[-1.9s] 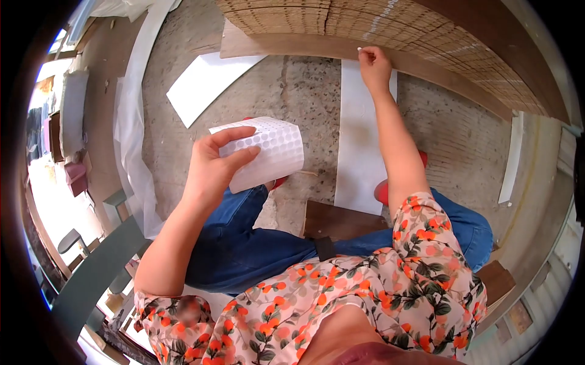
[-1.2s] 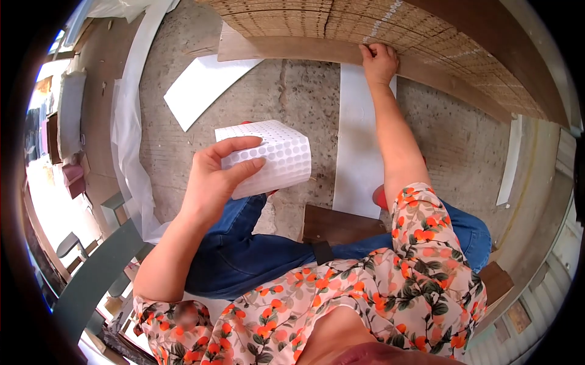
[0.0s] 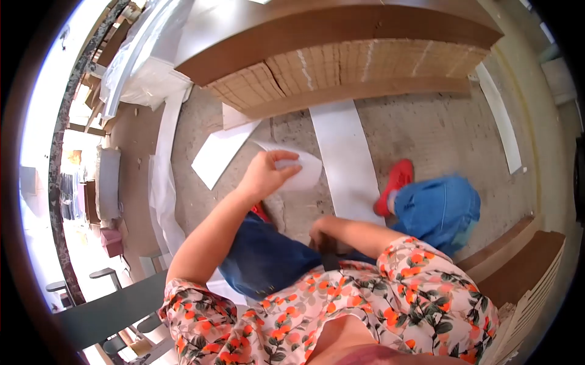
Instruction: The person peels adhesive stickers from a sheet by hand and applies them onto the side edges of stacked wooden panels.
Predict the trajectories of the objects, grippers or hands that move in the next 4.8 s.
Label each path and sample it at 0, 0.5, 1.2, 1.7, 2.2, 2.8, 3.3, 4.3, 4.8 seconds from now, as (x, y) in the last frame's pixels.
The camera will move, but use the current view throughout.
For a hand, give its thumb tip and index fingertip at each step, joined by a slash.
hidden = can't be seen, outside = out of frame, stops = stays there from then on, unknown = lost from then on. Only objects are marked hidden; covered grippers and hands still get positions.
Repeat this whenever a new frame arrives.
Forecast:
white sheet of round stickers: (294, 167) (289, 184) (333, 199) (332, 154) (358, 107) (264, 182) (256, 186) (242, 178) (234, 187)
low dark brown wooden stool: (340, 250) (367, 262) (349, 277) (323, 254) stops
left hand: (299, 170)/(295, 160) (292, 190)/(296, 186) (328, 199)/(332, 191) (327, 141)/(332, 132) (354, 101)/(358, 88) (265, 202)/(268, 154) (249, 193)/(256, 169) (220, 165)/(225, 157) (226, 172)/(231, 162)
right hand: (316, 249)/(322, 248) (394, 260)/(405, 261) (373, 271)/(386, 269) (343, 191)/(346, 189) (442, 178)/(445, 175) (287, 214)/(309, 163) (270, 199)/(274, 171) (267, 158)/(266, 152) (236, 165)/(232, 151)

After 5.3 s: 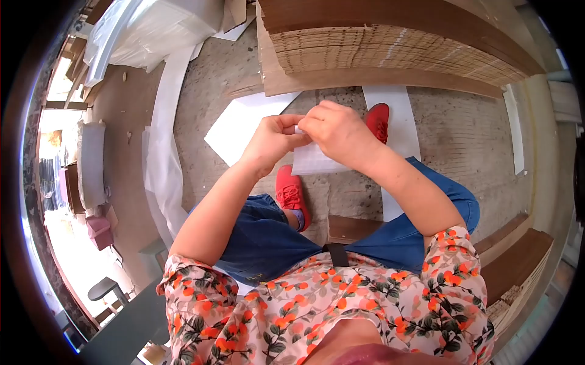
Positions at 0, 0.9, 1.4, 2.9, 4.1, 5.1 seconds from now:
white sheet of round stickers: (317, 157) (313, 134) (312, 130) (313, 133) (305, 128) (306, 130)
left hand: (309, 139)/(312, 126) (302, 137)/(305, 119) (296, 132)/(298, 113) (294, 129)/(296, 114) (283, 123)/(285, 109) (291, 126)/(289, 110)
right hand: (313, 134)/(312, 131) (320, 34)/(323, 32) (319, 33)/(325, 32) (333, 29)/(343, 32) (318, 42)/(319, 43) (328, 32)/(334, 35)

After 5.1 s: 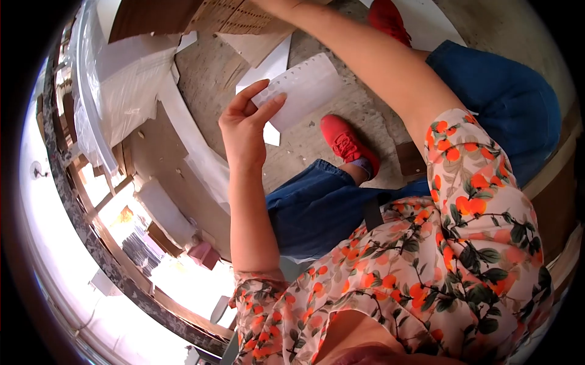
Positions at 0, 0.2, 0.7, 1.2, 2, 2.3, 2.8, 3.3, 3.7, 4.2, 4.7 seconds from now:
white sheet of round stickers: (300, 91) (298, 106) (303, 106) (294, 99) (298, 97) (299, 95) (296, 100) (287, 97) (272, 99) (280, 109) (279, 108)
small white round stickers: hidden hidden hidden (257, 19) outside hidden hidden hidden hidden hidden hidden
left hand: (278, 100)/(267, 83) (279, 99)/(266, 78) (285, 102)/(281, 86) (278, 104)/(273, 87) (289, 106)/(282, 88) (291, 106)/(286, 88) (289, 109)/(284, 93) (285, 106)/(274, 90) (267, 99)/(256, 89) (268, 102)/(258, 91) (262, 104)/(256, 91)
right hand: outside (257, 18)/(262, 14) (290, 90)/(287, 87) (254, 26)/(259, 23) outside outside outside outside (277, 69)/(272, 64) (283, 79)/(278, 76) (253, 3)/(254, 2)

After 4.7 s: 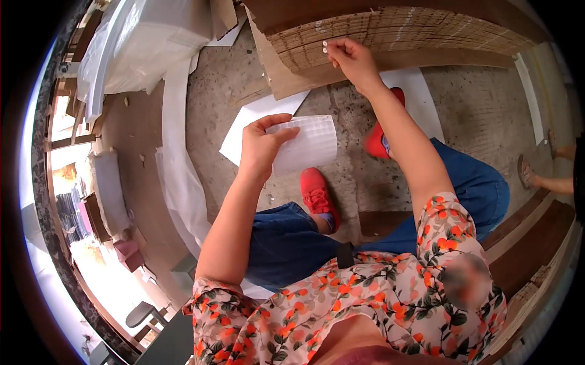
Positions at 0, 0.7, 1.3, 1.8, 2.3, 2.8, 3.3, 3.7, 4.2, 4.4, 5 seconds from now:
white sheet of round stickers: (305, 142) (309, 140) (311, 140) (310, 139) (308, 135) (305, 138) (303, 133) (307, 134) (323, 127) (343, 125) (336, 102)
small white round stickers: (324, 47) (324, 34) hidden hidden hidden hidden hidden hidden hidden hidden hidden
left hand: (296, 132)/(292, 120) (302, 133)/(298, 121) (303, 135)/(300, 122) (303, 135)/(300, 122) (298, 131)/(295, 118) (295, 131)/(291, 118) (292, 130)/(287, 116) (295, 134)/(291, 119) (313, 125)/(310, 109) (334, 116)/(331, 101) (343, 108)/(341, 94)
right hand: (325, 51)/(324, 50) (325, 38)/(330, 36) (326, 39)/(334, 35) (322, 45)/(330, 39) (335, 105)/(328, 101) (332, 119)/(331, 115) (325, 48)/(327, 47) (326, 46)/(327, 45) (361, 72)/(367, 74) (393, 120)/(396, 118) (396, 145)/(398, 139)

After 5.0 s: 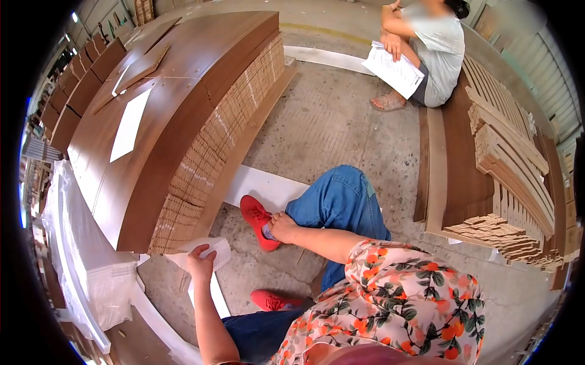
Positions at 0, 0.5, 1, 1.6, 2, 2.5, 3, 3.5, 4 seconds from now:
white sheet of round stickers: (208, 255) (208, 257) (208, 259) (194, 263) (201, 272) (199, 276) (206, 286) (212, 278) (219, 278)
left hand: (214, 254)/(207, 248) (211, 255)/(204, 249) (211, 258)/(205, 254) (229, 275)/(223, 272) (228, 285)/(221, 281) (224, 291)/(216, 286) (215, 288)/(208, 283) (205, 274)/(198, 263) (212, 275)/(206, 267)
right hand: (275, 230)/(274, 224) (274, 230)/(273, 224) (274, 230)/(273, 225) (212, 278)/(209, 274) (211, 298)/(209, 294) (210, 285)/(208, 283) (271, 232)/(275, 223) (295, 253)/(291, 244) (230, 251)/(228, 246)

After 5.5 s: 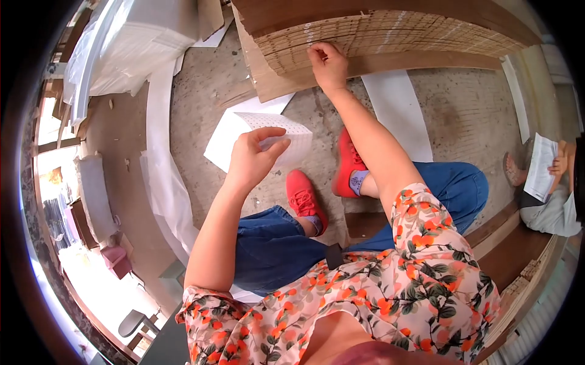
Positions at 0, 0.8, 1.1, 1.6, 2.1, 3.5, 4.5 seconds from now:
white sheet of round stickers: (282, 139) (316, 110) (324, 126) (315, 142) (311, 152) (300, 148) (302, 148)
left hand: (286, 141)/(282, 135) (319, 129)/(312, 108) (317, 129)/(313, 120) (290, 125)/(291, 121) (303, 141)/(302, 126) (289, 156)/(289, 137) (292, 157)/(293, 139)
right hand: (310, 49)/(315, 48) (339, 121)/(334, 101) (341, 123)/(339, 113) (350, 119)/(341, 115) (305, 132)/(301, 127) (310, 53)/(312, 51) (311, 56)/(319, 52)

